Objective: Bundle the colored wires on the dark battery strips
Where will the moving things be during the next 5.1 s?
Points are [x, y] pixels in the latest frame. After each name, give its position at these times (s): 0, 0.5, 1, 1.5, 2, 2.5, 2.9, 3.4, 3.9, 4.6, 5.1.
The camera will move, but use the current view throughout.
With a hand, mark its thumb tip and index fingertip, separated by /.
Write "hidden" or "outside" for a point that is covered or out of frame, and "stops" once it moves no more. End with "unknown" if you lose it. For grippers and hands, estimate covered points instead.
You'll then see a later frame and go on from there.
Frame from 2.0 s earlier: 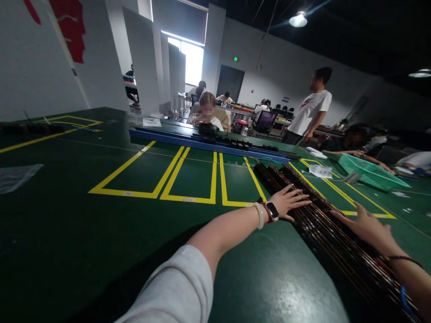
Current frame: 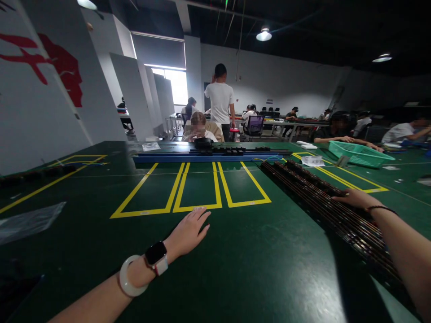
dark battery strip with colored wires: hidden [335, 171] [244, 173] [131, 226] [129, 232] [132, 228] stops
left hand: [208, 228]/[211, 214] [208, 228]/[211, 214] [212, 244]/[225, 232] outside [225, 302]/[230, 291] [213, 238]/[216, 260] [209, 230]/[219, 238] [207, 229]/[214, 228] [207, 231]/[214, 232] [207, 233]/[210, 233] [205, 233]/[208, 241]
right hand: [336, 194]/[345, 198] [337, 178]/[343, 174] [256, 181]/[258, 172] [155, 236]/[162, 223] [202, 241]/[208, 229] [206, 233]/[209, 236] [207, 228]/[210, 234] [208, 233]/[205, 232] unknown

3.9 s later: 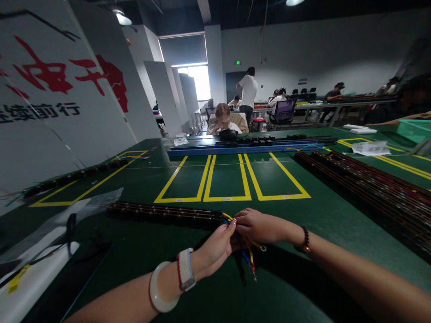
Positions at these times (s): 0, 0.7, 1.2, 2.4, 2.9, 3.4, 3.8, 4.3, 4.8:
left hand: [238, 221]/[244, 223] [237, 223]/[241, 224] [235, 224]/[239, 232] [238, 224]/[245, 232] [239, 223]/[246, 230] [238, 221]/[243, 230] [237, 234]/[233, 252] [225, 209]/[245, 225] [235, 217]/[243, 226]

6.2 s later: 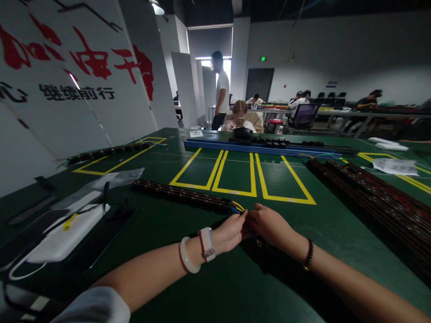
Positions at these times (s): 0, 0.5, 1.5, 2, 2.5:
right hand: [251, 218]/[250, 224] [250, 211]/[250, 215] [258, 229]/[247, 216] [243, 186]/[244, 187] [220, 177]/[219, 180]

